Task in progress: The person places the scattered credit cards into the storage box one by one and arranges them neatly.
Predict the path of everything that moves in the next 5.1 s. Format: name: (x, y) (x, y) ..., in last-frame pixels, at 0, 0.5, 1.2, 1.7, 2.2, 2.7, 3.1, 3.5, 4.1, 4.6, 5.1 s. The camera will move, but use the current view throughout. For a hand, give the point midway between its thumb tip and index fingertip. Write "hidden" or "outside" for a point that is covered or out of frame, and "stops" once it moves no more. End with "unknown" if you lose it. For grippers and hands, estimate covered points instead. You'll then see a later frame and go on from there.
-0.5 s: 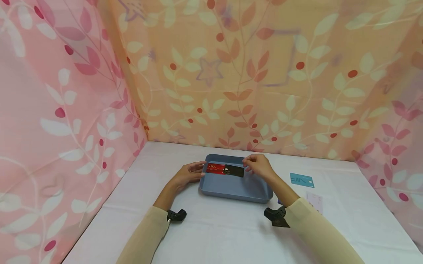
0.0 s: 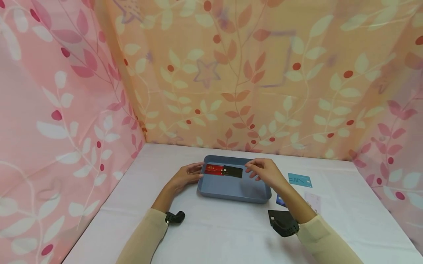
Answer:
right hand: (246, 166) (261, 172) (289, 177) (304, 179) (310, 185) (311, 195) (311, 202) (313, 204) (313, 203) (314, 202) (321, 198)

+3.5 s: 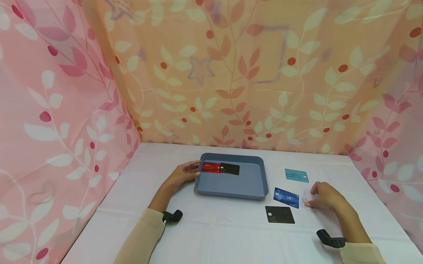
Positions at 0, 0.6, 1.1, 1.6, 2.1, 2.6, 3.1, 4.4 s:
pale pink floral card: (309, 198) (309, 197) (310, 197) (316, 200) (321, 198) (315, 187) (309, 182) (284, 172)
right hand: (310, 200) (310, 198) (310, 198) (318, 194) (326, 189) (324, 183) (320, 178) (295, 171)

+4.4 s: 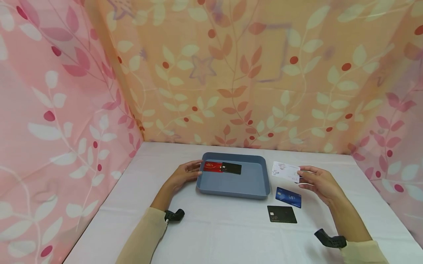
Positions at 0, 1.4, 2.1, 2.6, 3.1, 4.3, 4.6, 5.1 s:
pale pink floral card: (286, 172) (258, 163) (248, 164) (243, 167) stops
right hand: (297, 171) (268, 160) (257, 162) (251, 163) (251, 165) (250, 165) stops

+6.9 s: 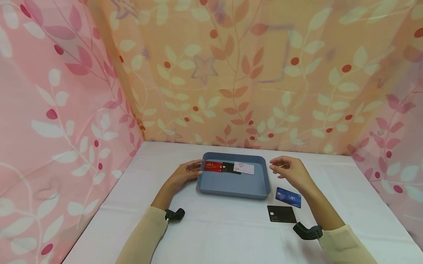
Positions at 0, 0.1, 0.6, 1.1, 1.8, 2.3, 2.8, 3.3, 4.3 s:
dark blue VIP card: (288, 197) (288, 197) (288, 197) (288, 197) (289, 195) (289, 195) (292, 192) (293, 186) (284, 175)
right hand: (270, 165) (273, 167) (283, 177) (293, 190) (295, 200) (297, 201) (297, 197) (298, 191) (293, 174)

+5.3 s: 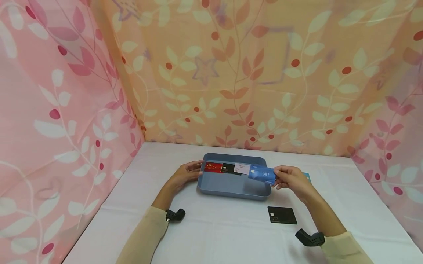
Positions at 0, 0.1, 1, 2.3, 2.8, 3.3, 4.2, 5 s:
dark blue VIP card: (262, 175) (259, 174) (237, 176) (217, 179) (212, 179) stops
right hand: (272, 171) (269, 171) (246, 172) (223, 175) (219, 177) (219, 177) (220, 177) (226, 176)

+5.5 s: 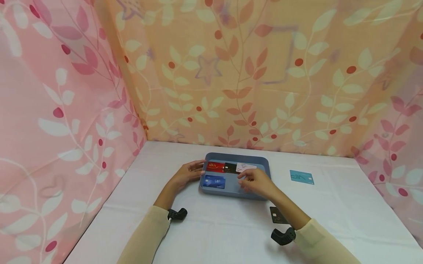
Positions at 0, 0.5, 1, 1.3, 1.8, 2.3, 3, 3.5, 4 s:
black credit card: (278, 216) (278, 216) (278, 216) (278, 216) (278, 216) (278, 216) (285, 215) (287, 216) (289, 216)
right hand: (238, 182) (254, 186) (270, 191) (277, 198) (282, 211) (284, 216) (288, 220) (288, 220) (290, 214)

